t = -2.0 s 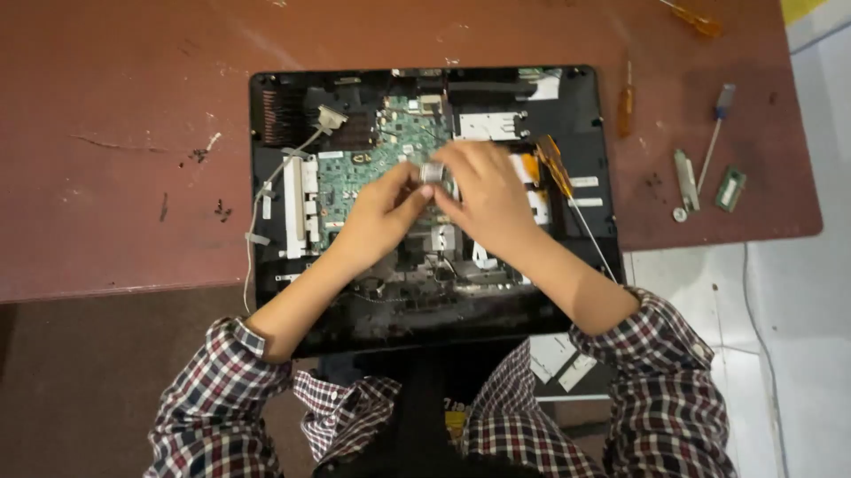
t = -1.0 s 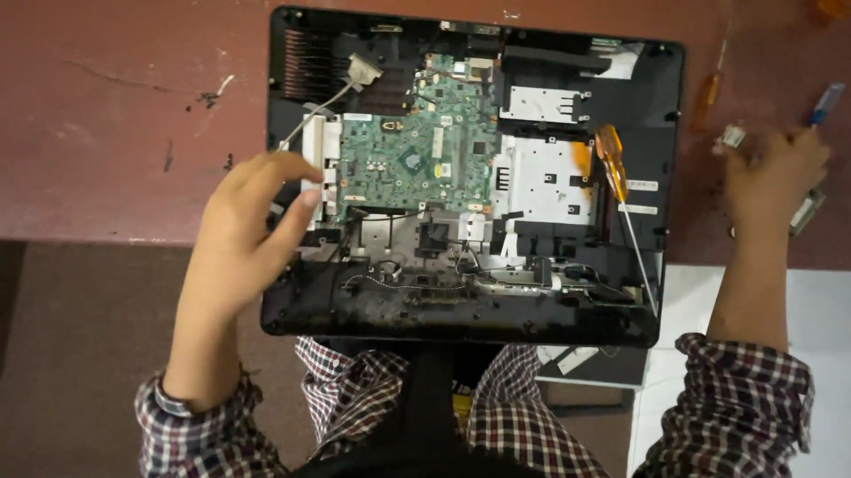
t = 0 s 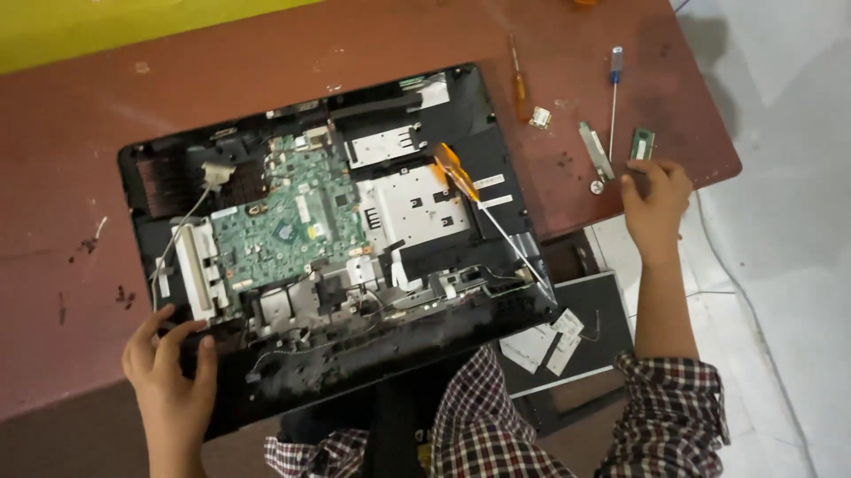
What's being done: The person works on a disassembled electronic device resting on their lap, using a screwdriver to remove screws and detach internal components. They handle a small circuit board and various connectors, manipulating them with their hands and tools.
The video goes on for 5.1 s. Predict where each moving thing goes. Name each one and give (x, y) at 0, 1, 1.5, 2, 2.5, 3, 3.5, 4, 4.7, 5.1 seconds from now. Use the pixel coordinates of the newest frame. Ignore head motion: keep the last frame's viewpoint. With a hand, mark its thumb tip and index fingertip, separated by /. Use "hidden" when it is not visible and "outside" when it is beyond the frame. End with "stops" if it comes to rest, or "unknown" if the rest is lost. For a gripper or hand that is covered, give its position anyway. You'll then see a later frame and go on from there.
long narrow circuit board: (596, 150) (496, 198) (289, 318) (294, 323) (292, 335) (286, 339) (315, 329) (314, 331) (299, 333) (302, 331)
left hand: (207, 338)/(201, 324) (175, 350)/(167, 337) (239, 398)/(226, 381) (284, 382)/(275, 383) (286, 419)/(292, 404) (261, 357)/(249, 360) (296, 344)/(283, 338) (294, 348)/(283, 335) (364, 386)/(325, 345) (314, 358)/(316, 333)
right hand: (628, 178)/(630, 164) (517, 209)/(521, 188) (316, 317)/(304, 304) (326, 313)/(307, 304) (313, 333)/(304, 322) (313, 336)/(303, 320) (339, 329)/(334, 309) (347, 326)/(346, 314) (337, 326)/(336, 314) (456, 251)/(446, 240)

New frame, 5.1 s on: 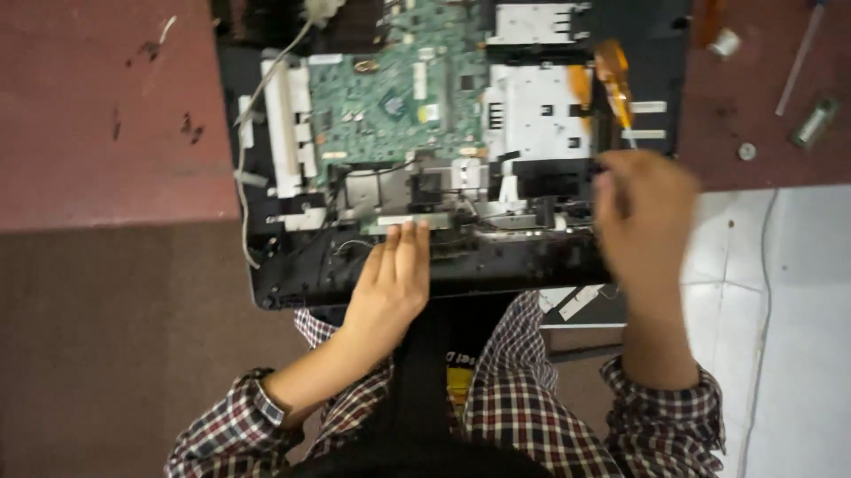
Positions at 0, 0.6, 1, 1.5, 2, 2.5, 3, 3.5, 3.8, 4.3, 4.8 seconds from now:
long narrow circuit board: (406, 222) (412, 221) (417, 219) (414, 220) hidden hidden hidden hidden (423, 223) (397, 217) (402, 218)
large orange-handled screwdriver: (626, 125) outside outside outside (791, 308) (688, 345) (664, 328) (648, 271) (656, 222) (601, 243) (574, 214)
left hand: (410, 253)/(423, 228) (415, 243)/(429, 221) (417, 249)/(430, 222) (415, 246)/(429, 221) (450, 246)/(446, 225) (426, 276)/(428, 264) (416, 259)/(415, 255) (422, 244)/(420, 234) (450, 278)/(418, 203) (459, 279)/(426, 224) (452, 275)/(428, 227)
right hand: (607, 177)/(599, 161) outside/(819, 183) outside/(840, 165) outside/(838, 176) (702, 270)/(692, 243) (588, 309)/(577, 276) (565, 294)/(558, 280) (534, 255)/(525, 245) (553, 219)/(542, 228) (528, 226)/(519, 228) (510, 205)/(494, 208)

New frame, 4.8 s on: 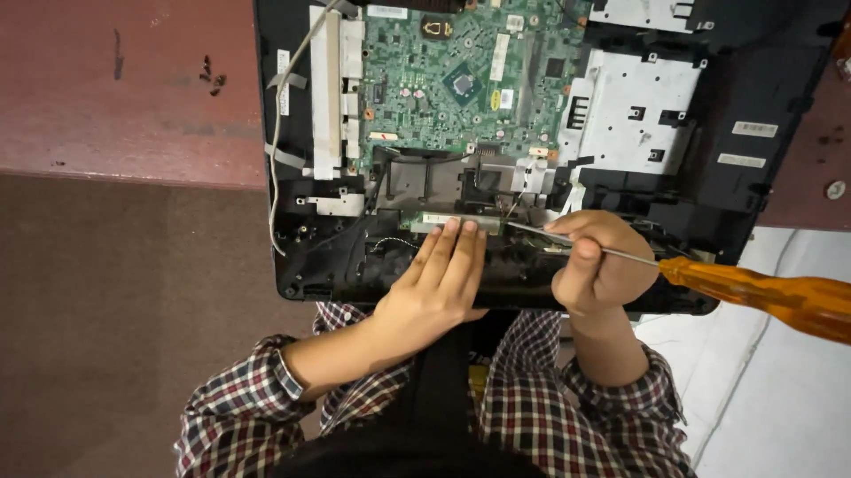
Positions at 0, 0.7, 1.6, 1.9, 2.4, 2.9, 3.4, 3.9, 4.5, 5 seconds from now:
large orange-handled screwdriver: (668, 268) (618, 290) (505, 184) (607, 277) (551, 246) (562, 197) (599, 224) (587, 221) (590, 273) (536, 290)
left hand: (498, 294)/(480, 237) (490, 288)/(475, 238) (496, 307)/(482, 245) (499, 305)/(484, 245) (490, 307)/(483, 246) (481, 305)/(484, 247) (481, 304)/(481, 248) (627, 319)/(622, 310) (648, 394)/(678, 322) (588, 402)/(616, 351)
right hand: (591, 241)/(565, 234) (549, 253)/(532, 258) (499, 219)/(497, 217) (526, 243)/(527, 250) (502, 246)/(496, 226) (516, 234)/(530, 231) (506, 245)/(548, 263) (513, 210)/(531, 225) (553, 253)/(572, 280) (501, 248)/(518, 248)

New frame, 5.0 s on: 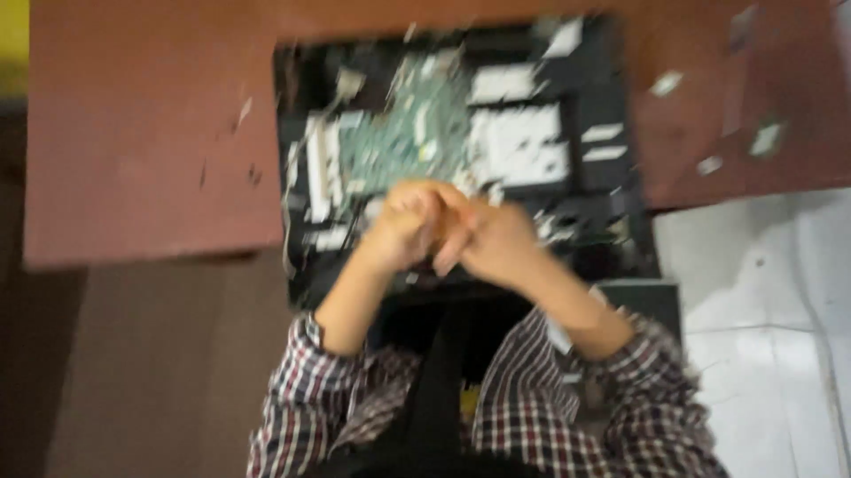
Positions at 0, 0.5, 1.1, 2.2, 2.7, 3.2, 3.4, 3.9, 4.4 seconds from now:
long narrow circuit board: hidden hidden (402, 243) (402, 243) (402, 243) (402, 243) (402, 243) (402, 243) (383, 249)
large orange-handled screwdriver: (445, 228) (782, 282) (768, 232) (642, 263) (642, 270) (633, 266) (600, 222) (496, 167) (436, 210)
left hand: (437, 224)/(470, 217) (430, 261)/(433, 240) (446, 281)/(434, 252) (469, 231)/(477, 224) (458, 239)/(457, 234) (442, 243)/(443, 239) (427, 243)/(429, 237) (436, 296)/(416, 262) (431, 289)/(424, 259)
right hand: (440, 235)/(453, 234) (774, 194)/(757, 170) (743, 187)/(718, 176) (570, 240)/(541, 239) (561, 253)/(535, 249) (549, 251)/(525, 248) (500, 228)/(486, 230) (428, 200)/(423, 210) (382, 236)/(385, 240)

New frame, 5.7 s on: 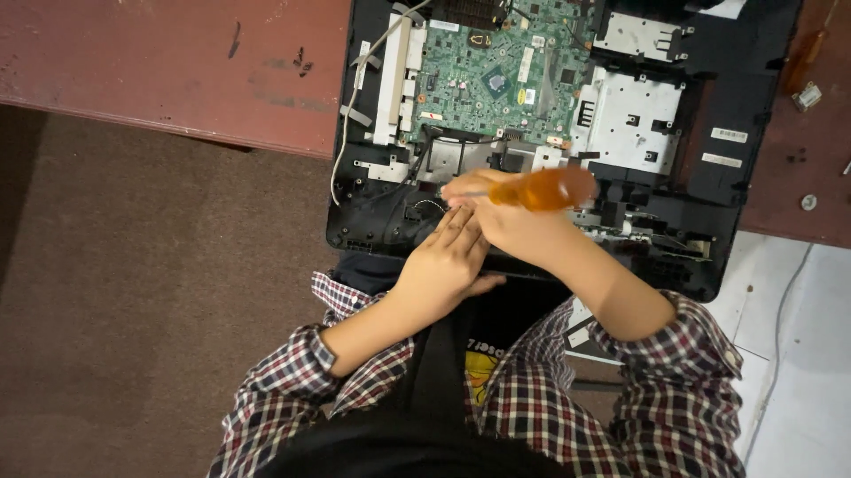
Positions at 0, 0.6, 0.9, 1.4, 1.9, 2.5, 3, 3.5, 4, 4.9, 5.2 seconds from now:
large orange-handled screwdriver: (503, 194) (463, 168) (488, 178) (462, 235) (494, 191) (482, 180) (439, 165) (436, 187) (391, 214) (347, 195) (362, 226)
left hand: (493, 276)/(491, 226) (478, 195)/(456, 106) (505, 218)/(487, 144) (518, 230)/(501, 189) (495, 196)/(532, 159) (473, 207)/(502, 108) (399, 143)/(470, 157) (402, 176)/(470, 186) (342, 241)/(423, 225) (330, 200)/(385, 213) (306, 247)/(401, 230)
right hand: (461, 192)/(450, 199) (450, 196)/(456, 195) (438, 191)/(458, 192) (490, 222)/(469, 195) (467, 205)/(471, 201) (467, 192)/(446, 189) (485, 97)/(469, 104) (448, 141)/(444, 135) (443, 123)/(440, 122) (439, 136)/(432, 130) (435, 123)/(432, 127)

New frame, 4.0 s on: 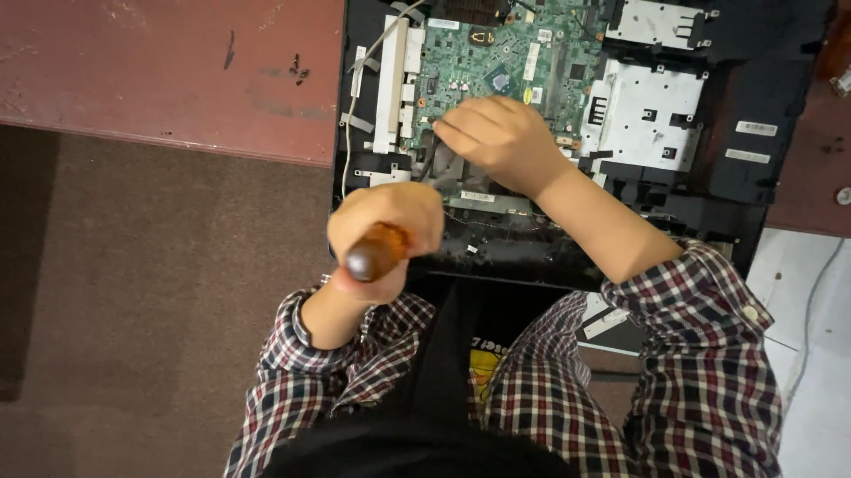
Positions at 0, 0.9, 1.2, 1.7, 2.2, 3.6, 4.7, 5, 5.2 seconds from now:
large orange-handled screwdriver: (384, 244) (335, 233) (351, 265) (403, 231) (497, 245) (354, 292) (336, 253) stops
thin twisted wire with white connector: (465, 223) (465, 223) (465, 223) hidden hidden (437, 211) (444, 213) stops
left hand: (331, 280)/(420, 250) (314, 245)/(376, 247) (289, 298)/(394, 263) (337, 238)/(437, 244) (483, 198)/(474, 267) (395, 302)/(386, 269) (374, 227)/(359, 226) stops
right hand: (445, 128)/(441, 127) (442, 141)/(434, 135) (436, 128)/(434, 132) (477, 160)/(448, 141) (477, 237)/(469, 212) (472, 209)/(465, 212) (444, 179)/(445, 182) stops

